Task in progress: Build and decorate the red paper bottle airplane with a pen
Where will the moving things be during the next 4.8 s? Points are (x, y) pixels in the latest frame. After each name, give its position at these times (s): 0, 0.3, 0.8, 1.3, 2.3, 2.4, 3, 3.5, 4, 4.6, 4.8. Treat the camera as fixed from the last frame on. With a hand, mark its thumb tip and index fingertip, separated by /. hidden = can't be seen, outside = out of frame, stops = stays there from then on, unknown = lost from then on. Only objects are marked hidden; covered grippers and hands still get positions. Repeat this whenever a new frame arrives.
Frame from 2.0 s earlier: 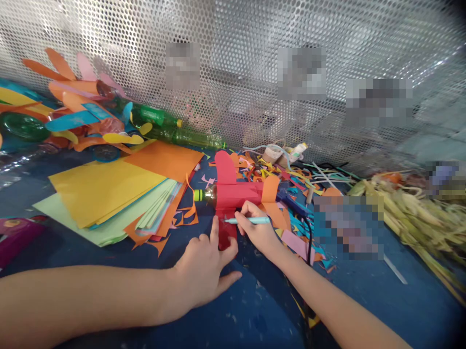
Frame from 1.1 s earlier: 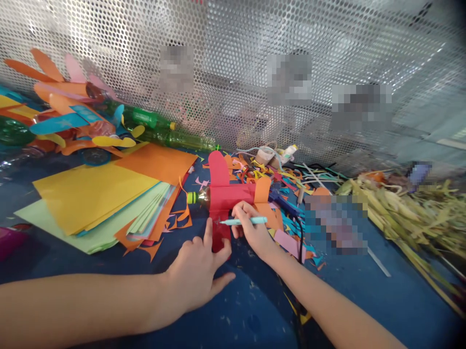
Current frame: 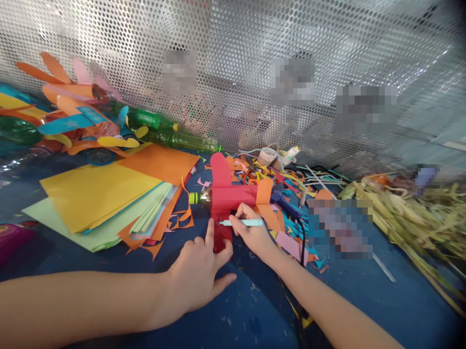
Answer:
right hand: (230, 215)/(239, 223) (229, 215)/(238, 223) (230, 215)/(238, 223) (229, 215)/(238, 223) (239, 209)/(243, 220) (240, 208)/(240, 220) (231, 215)/(240, 225) stops

